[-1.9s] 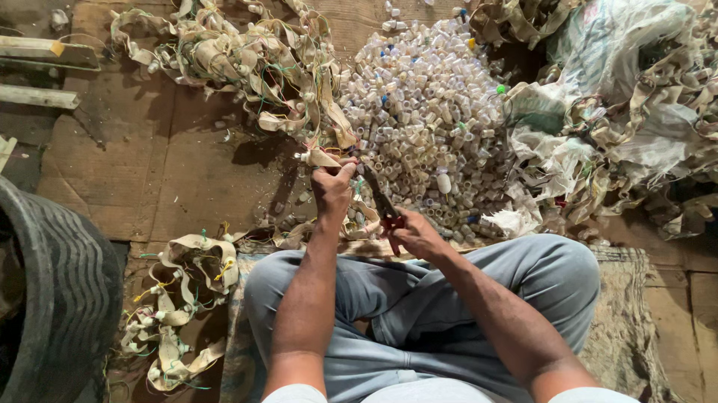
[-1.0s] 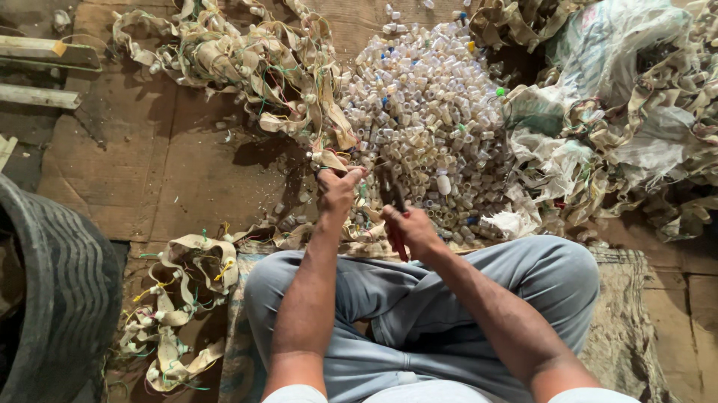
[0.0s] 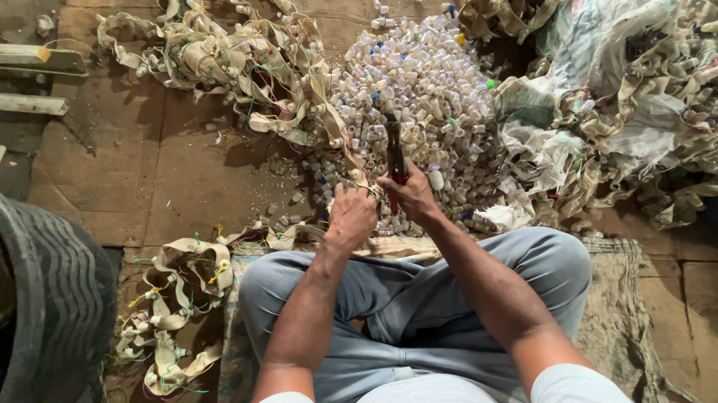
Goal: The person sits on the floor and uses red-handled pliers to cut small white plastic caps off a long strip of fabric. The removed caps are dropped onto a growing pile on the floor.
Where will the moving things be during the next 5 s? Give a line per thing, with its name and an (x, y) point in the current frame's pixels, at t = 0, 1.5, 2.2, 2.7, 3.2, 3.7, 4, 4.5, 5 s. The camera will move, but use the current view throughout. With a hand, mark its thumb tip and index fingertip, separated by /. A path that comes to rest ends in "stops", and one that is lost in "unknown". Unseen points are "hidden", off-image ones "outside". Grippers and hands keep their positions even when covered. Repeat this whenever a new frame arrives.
red-handled pliers: (396, 163) (404, 170) (382, 203) (382, 203) (381, 202) (385, 195) (380, 199) (396, 187) (391, 172)
long beige fabric strip with caps: (355, 174) (343, 172) (325, 166) (325, 165) (326, 166) (324, 164) (324, 165) (332, 167) (363, 163)
left hand: (371, 207)/(367, 207) (373, 181)/(374, 179) (353, 169)/(351, 172) (357, 172)/(354, 171) (356, 170)/(353, 168) (352, 168)/(354, 165) (351, 166)/(351, 163) (356, 187)/(360, 185) (371, 203)/(367, 203)
right hand: (379, 179)/(389, 175) (392, 178)/(395, 176) (385, 216)/(379, 214) (380, 216)/(377, 209) (375, 208)/(379, 212) (384, 213)/(379, 196) (374, 211)/(372, 215) (389, 195)/(390, 205) (376, 186)/(388, 181)

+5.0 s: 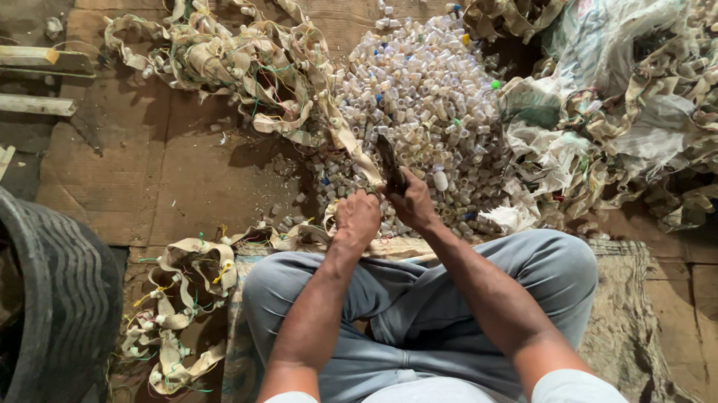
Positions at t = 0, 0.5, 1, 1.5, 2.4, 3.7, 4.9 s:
red-handled pliers: (393, 175) (401, 178) (404, 173) (398, 193) (381, 207) (385, 201) (401, 162)
long beige fabric strip with caps: (365, 166) (351, 169) (351, 170) (326, 164) (319, 160) (326, 162) (357, 167)
left hand: (373, 206)/(369, 205) (377, 185)/(377, 183) (377, 188)/(376, 186) (356, 177)/(345, 178) (348, 170)/(341, 169) (349, 177)/(344, 170) (361, 204)/(362, 209)
right hand: (377, 188)/(390, 183) (386, 187)/(385, 183) (389, 185)/(389, 179) (389, 198)/(393, 202) (397, 228)/(389, 225) (402, 214)/(396, 194) (384, 176)/(390, 170)

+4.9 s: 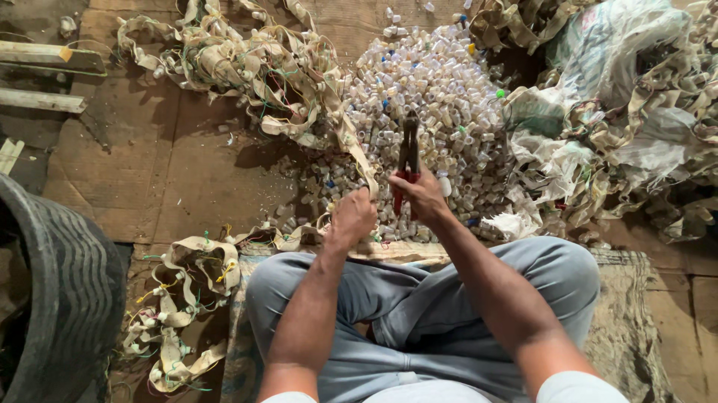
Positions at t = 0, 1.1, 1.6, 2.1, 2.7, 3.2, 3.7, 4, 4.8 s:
red-handled pliers: (408, 163) (407, 164) (406, 184) (391, 210) (393, 208) (392, 207) (392, 206) (393, 210) (406, 208)
long beige fabric strip with caps: (363, 168) (349, 167) (334, 163) (340, 162) (350, 159) (345, 159) (348, 157) (352, 157) (344, 158)
left hand: (366, 205)/(367, 209) (376, 182)/(378, 182) (363, 173)/(364, 172) (358, 170)/(365, 166) (363, 176)/(366, 173) (367, 176)/(363, 173) (365, 176)/(365, 176) (367, 178)/(365, 174) (362, 174)/(353, 172)
right hand: (391, 178)/(397, 172) (391, 177)/(399, 173) (398, 189)/(399, 188) (388, 227)/(389, 225) (394, 228)/(391, 216) (384, 218)/(394, 229) (391, 221)/(396, 223) (398, 228)/(393, 217) (395, 206)/(402, 217)

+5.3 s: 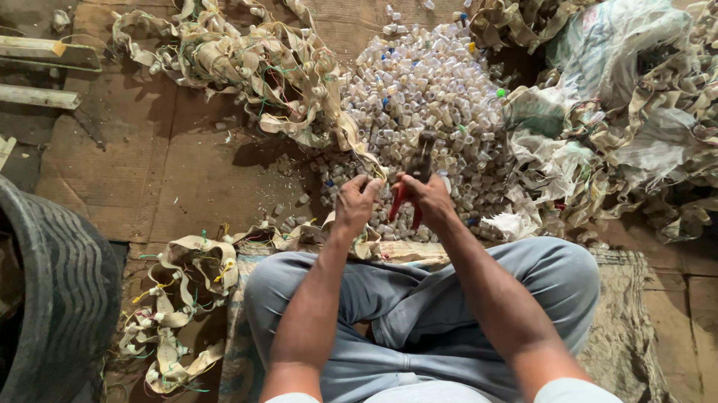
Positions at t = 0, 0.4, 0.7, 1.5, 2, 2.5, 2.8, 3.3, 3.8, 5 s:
red-handled pliers: (416, 175) (410, 170) (405, 178) (398, 198) (396, 197) (382, 202) (383, 204) (395, 196) (400, 184) (409, 169)
long beige fabric strip with caps: (370, 165) (372, 167) (363, 169) (344, 165) (335, 157) (330, 155) (334, 157) (329, 156) (353, 159) (358, 166)
left hand: (376, 181)/(376, 192) (379, 182)/(378, 191) (381, 187)/(376, 181) (354, 176)/(354, 175) (348, 169)/(343, 169) (344, 165)/(338, 166) (347, 169)/(339, 167) (345, 168)/(336, 167) (351, 183)/(359, 181) (383, 187)/(378, 182)
right hand: (405, 176)/(401, 176) (393, 180)/(399, 171) (389, 186)/(396, 181) (390, 199)/(390, 197) (390, 214)/(386, 211) (396, 228)/(386, 214) (402, 234)/(385, 213) (390, 202)/(384, 216) (390, 196)/(392, 199) (392, 176)/(399, 176)

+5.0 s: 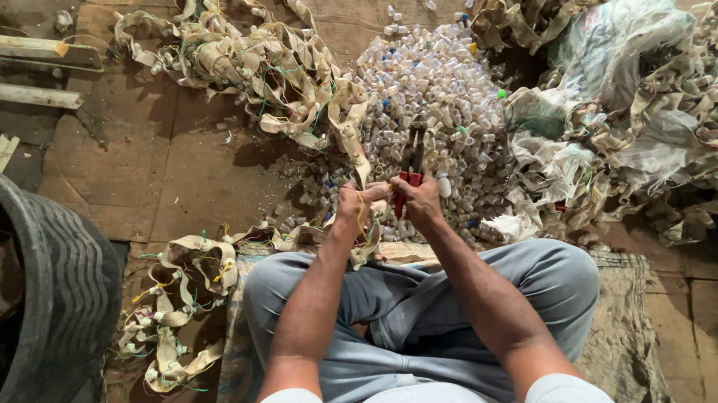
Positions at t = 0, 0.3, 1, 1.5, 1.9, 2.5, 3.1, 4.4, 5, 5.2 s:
red-handled pliers: (411, 170) (407, 172) (386, 200) (383, 205) (385, 207) (406, 197) (412, 177) (413, 170) (419, 202) (414, 198)
long beige fabric strip with caps: (360, 167) (359, 164) (330, 153) (340, 152) (348, 151) (337, 152) (362, 161) (371, 166) (363, 161) (364, 163)
left hand: (385, 188)/(380, 183) (384, 185)/(377, 182) (349, 169)/(338, 173) (349, 176)/(340, 176) (351, 172)/(347, 172) (355, 175)/(346, 171) (353, 183)/(356, 181) (385, 190)/(375, 179) (374, 177)/(368, 173) (375, 177)/(366, 169)
right hand: (394, 177)/(400, 176) (392, 179)/(399, 177) (391, 219)/(384, 211) (389, 222)/(387, 201) (386, 233)/(382, 204) (393, 203)/(397, 221) (405, 188)/(401, 180) (394, 182)/(402, 175) (409, 207)/(414, 199) (417, 209)/(416, 200)

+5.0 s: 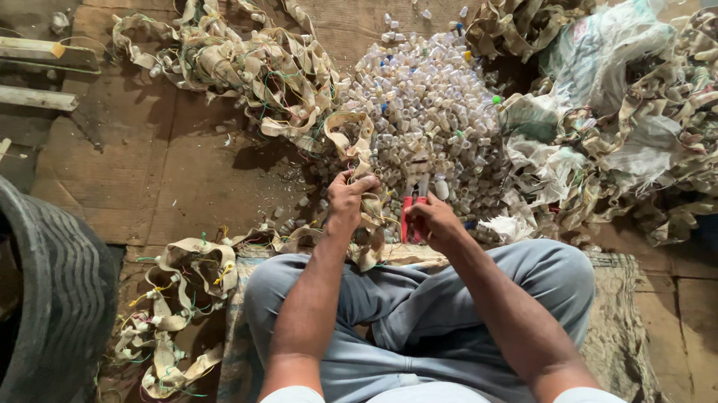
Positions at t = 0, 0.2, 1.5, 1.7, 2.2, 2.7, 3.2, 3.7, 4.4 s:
red-handled pliers: (416, 201) (412, 196) (390, 213) (394, 214) (397, 212) (396, 211) (396, 210) (400, 209) (396, 205)
right hand: (406, 206)/(412, 198) (415, 208)/(413, 199) (397, 243)/(398, 238) (399, 240)/(402, 233) (402, 236)/(403, 229) (403, 232)/(403, 230) (404, 230)/(407, 223) (414, 230)/(408, 211) (391, 218)/(401, 235)

